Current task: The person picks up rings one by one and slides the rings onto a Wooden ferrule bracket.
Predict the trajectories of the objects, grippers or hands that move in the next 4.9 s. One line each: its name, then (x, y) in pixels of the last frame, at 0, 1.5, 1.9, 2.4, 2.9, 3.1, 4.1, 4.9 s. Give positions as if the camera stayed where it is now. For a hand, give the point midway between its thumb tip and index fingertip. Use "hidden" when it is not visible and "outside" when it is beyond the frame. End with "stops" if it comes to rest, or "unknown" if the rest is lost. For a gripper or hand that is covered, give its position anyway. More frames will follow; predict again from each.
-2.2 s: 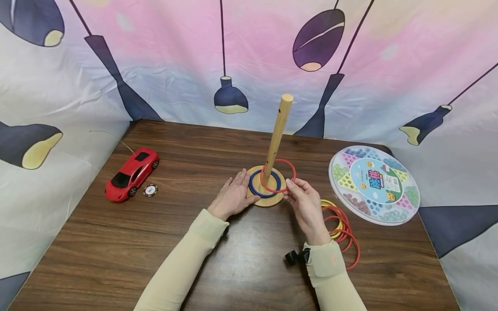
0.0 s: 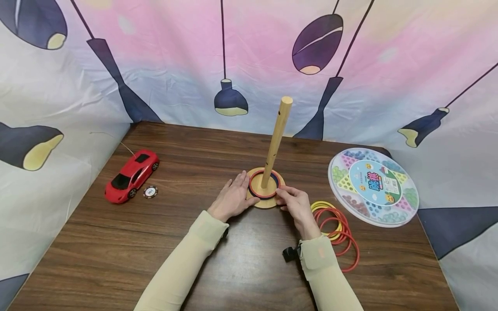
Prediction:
right hand: (271, 189) (304, 200) (336, 213) (349, 231) (344, 234) (344, 235) (350, 243) (352, 242)

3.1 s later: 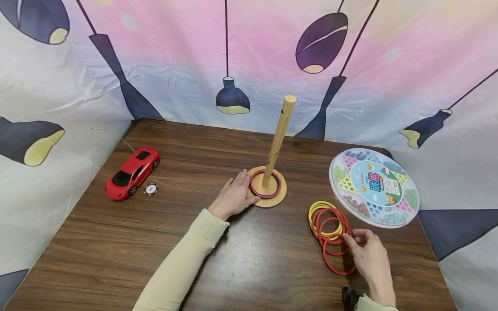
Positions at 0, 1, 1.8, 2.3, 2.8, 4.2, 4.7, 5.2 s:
red plastic ring: (340, 255) (344, 255) (344, 251) (334, 235) (320, 184) (292, 99) (294, 89) (289, 96)
right hand: (344, 235) (350, 244) (352, 242) (346, 227) (336, 182) (305, 109) (306, 103) (300, 109)

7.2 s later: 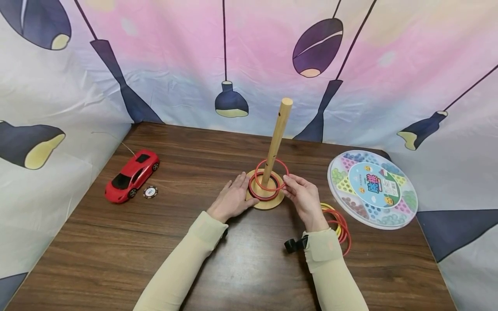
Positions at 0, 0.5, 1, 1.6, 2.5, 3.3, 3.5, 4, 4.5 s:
red plastic ring: (272, 175) (270, 179) (270, 182) (269, 183) (267, 184) stops
right hand: (279, 176) (278, 178) (277, 180) (276, 182) (273, 184) (272, 187) (273, 188) (282, 186) (311, 199)

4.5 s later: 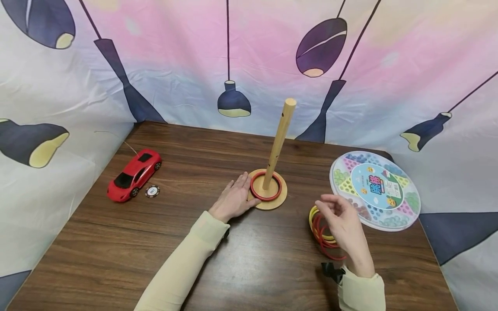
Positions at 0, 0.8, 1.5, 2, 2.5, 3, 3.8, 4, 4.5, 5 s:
red plastic ring: (335, 241) (335, 241) (336, 242) (336, 243) (336, 245) (335, 249) (337, 247) (337, 249) (336, 232) (330, 187)
right hand: (313, 200) (341, 234) (340, 237) (345, 239) (345, 239) (344, 240) (348, 243) (349, 244) (346, 230) (343, 191)

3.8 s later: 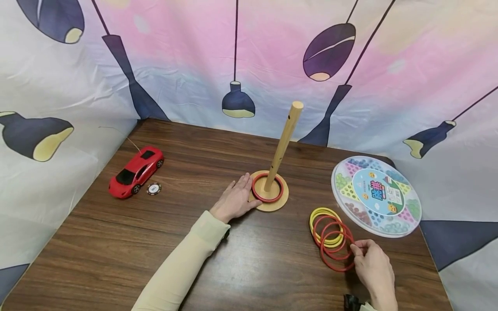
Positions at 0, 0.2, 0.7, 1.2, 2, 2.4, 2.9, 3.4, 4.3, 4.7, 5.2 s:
red plastic ring: (338, 251) (338, 253) (338, 236) (334, 191) (307, 141) (304, 128) (300, 118) (289, 140) (278, 179) (274, 184) (272, 186)
right hand: (349, 247) (350, 248) (348, 234) (347, 196) (319, 151) (314, 140) (311, 133) (299, 150) (285, 182) (282, 187) (279, 190)

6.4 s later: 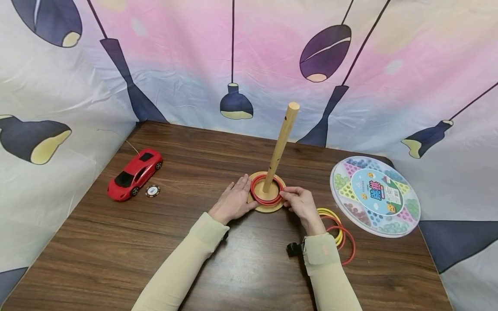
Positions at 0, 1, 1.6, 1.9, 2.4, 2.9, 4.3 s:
right hand: (275, 191) (274, 190) (276, 190) (282, 191) (304, 199) (335, 215) (341, 236)

